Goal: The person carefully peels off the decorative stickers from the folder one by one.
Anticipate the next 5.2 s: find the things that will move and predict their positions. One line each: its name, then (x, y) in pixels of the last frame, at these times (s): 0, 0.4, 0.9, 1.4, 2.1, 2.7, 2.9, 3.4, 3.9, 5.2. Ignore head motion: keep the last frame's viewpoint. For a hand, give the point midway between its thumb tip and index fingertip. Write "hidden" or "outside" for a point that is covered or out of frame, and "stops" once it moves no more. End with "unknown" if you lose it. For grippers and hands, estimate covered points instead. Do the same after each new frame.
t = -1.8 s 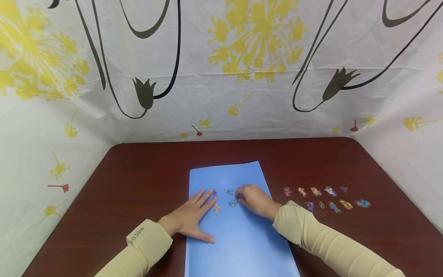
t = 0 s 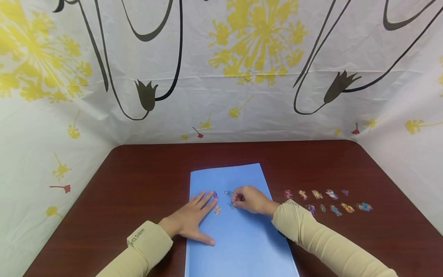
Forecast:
blue pony sticker with rainbow mane: (233, 205) (233, 202) (244, 187) (283, 189) (311, 208) (323, 223) (325, 223) (321, 226) (323, 226) hidden
right hand: (238, 205) (239, 203) (251, 189) (290, 191) (316, 210) (328, 223) (330, 225) (327, 227) (329, 227) (273, 191)

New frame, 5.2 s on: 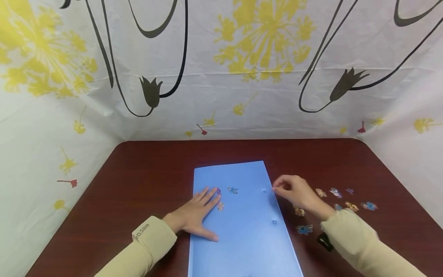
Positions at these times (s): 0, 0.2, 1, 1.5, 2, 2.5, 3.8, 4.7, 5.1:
blue winged pony sticker: (233, 190) (233, 190) (230, 191) (231, 190) (232, 188) (249, 184) (348, 226) stops
right hand: (278, 190) (255, 187) (232, 190) (233, 192) (233, 187) (255, 180) (356, 223) (359, 226) (324, 201)

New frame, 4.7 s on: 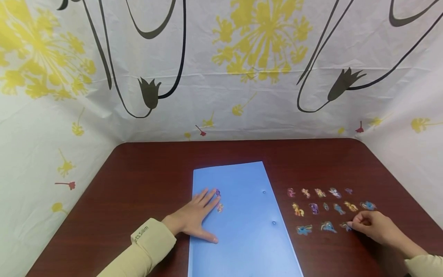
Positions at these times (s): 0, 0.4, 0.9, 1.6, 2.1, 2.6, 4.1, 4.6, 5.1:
pink and yellow pony sticker: (220, 208) (220, 208) (220, 208) (219, 207) (219, 207) (219, 207) (349, 206) (363, 221) (362, 222)
right hand: (358, 225) (323, 200) (247, 196) (221, 207) (222, 207) (221, 208) (356, 208) (370, 222) (367, 222)

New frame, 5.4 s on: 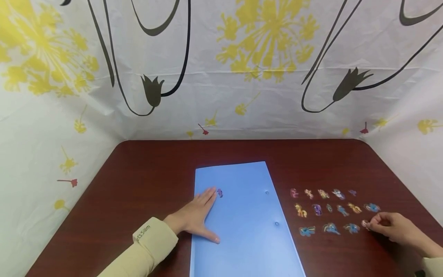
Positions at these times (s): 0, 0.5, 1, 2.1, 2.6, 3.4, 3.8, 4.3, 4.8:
purple pony sticker: (219, 192) (219, 192) (219, 192) (220, 192) (220, 192) (222, 189) (237, 183) (290, 184) (363, 205)
right hand: (373, 226) (375, 224) (363, 209) (223, 190) (224, 192) (223, 188) (243, 184) (294, 183) (365, 205)

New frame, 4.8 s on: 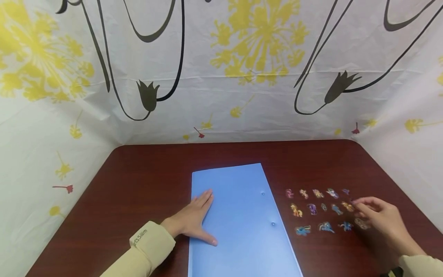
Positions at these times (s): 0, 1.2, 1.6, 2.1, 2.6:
purple pony sticker: (354, 203) (376, 221) (371, 221) (371, 222) hidden
right hand: (357, 203) (381, 217) (379, 220) (379, 222) unknown

